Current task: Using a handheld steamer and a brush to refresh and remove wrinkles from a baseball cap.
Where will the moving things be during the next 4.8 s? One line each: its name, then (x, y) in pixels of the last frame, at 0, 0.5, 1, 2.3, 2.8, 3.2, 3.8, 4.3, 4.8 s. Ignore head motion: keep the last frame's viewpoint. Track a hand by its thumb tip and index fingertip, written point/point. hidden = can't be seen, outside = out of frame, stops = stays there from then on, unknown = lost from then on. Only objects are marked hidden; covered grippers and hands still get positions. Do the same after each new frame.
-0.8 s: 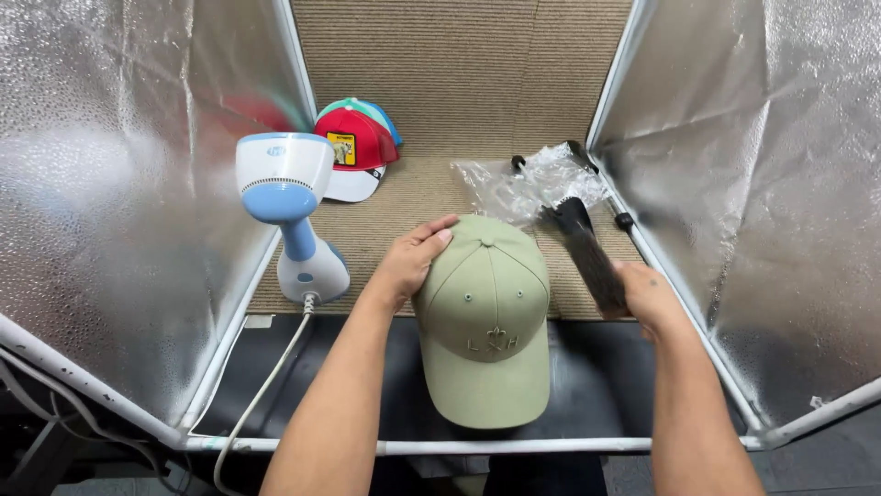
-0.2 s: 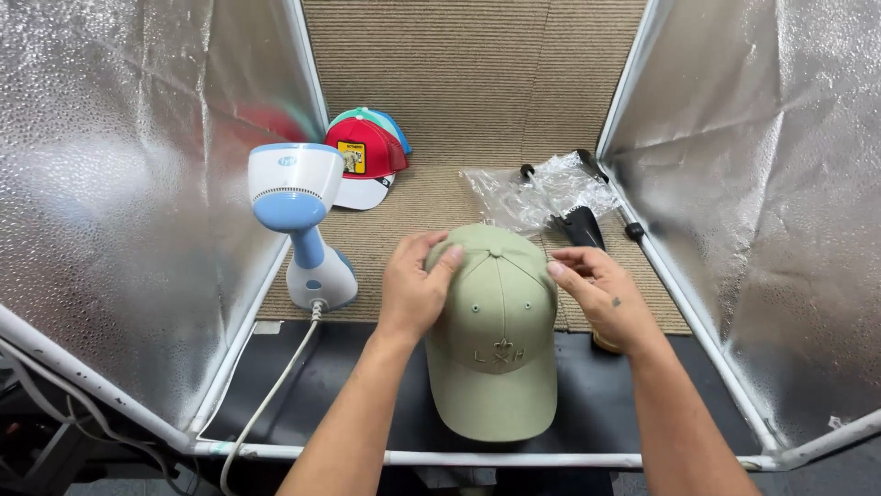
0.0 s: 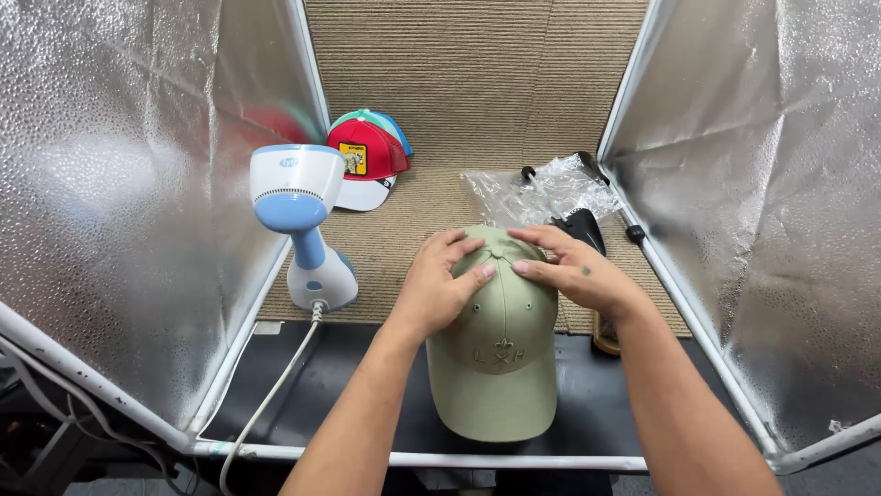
left hand: (493, 269)/(482, 241) (485, 256)/(483, 254) (488, 248)/(484, 241) (446, 246)/(451, 254) (466, 247)/(453, 249) (467, 249)/(445, 255) (440, 214)/(432, 235) (463, 233)/(437, 223) (482, 267)/(474, 270)
right hand: (516, 268)/(512, 234) (501, 268)/(497, 257) (507, 263)/(505, 254) (528, 242)/(524, 242) (513, 221)/(513, 229) (502, 237)/(501, 239) (499, 240)/(495, 233) (492, 230)/(502, 223) (534, 242)/(535, 245)

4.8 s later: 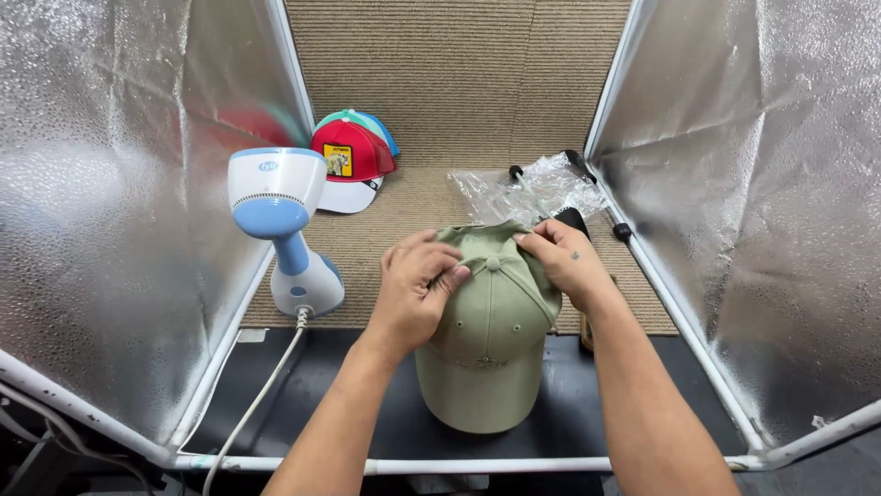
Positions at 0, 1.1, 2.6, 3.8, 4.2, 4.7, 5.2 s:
olive green baseball cap: (485, 329) (509, 294) (488, 271) (441, 197) stops
black dome-shaped hat form: hidden (431, 341) (477, 350) (435, 245) (437, 237) stops
left hand: (468, 269)/(460, 272) (422, 193)/(424, 195) (394, 236)/(398, 231) (378, 186)/(376, 193) (376, 179)/(375, 185) (379, 182)/(373, 183) (381, 163)/(375, 161)
right hand: (520, 242)/(522, 245) (577, 255)/(580, 226) (567, 253)/(566, 244) (489, 176)/(488, 167) (486, 175)/(487, 168) (496, 170)/(495, 166) (493, 161)/(495, 152)

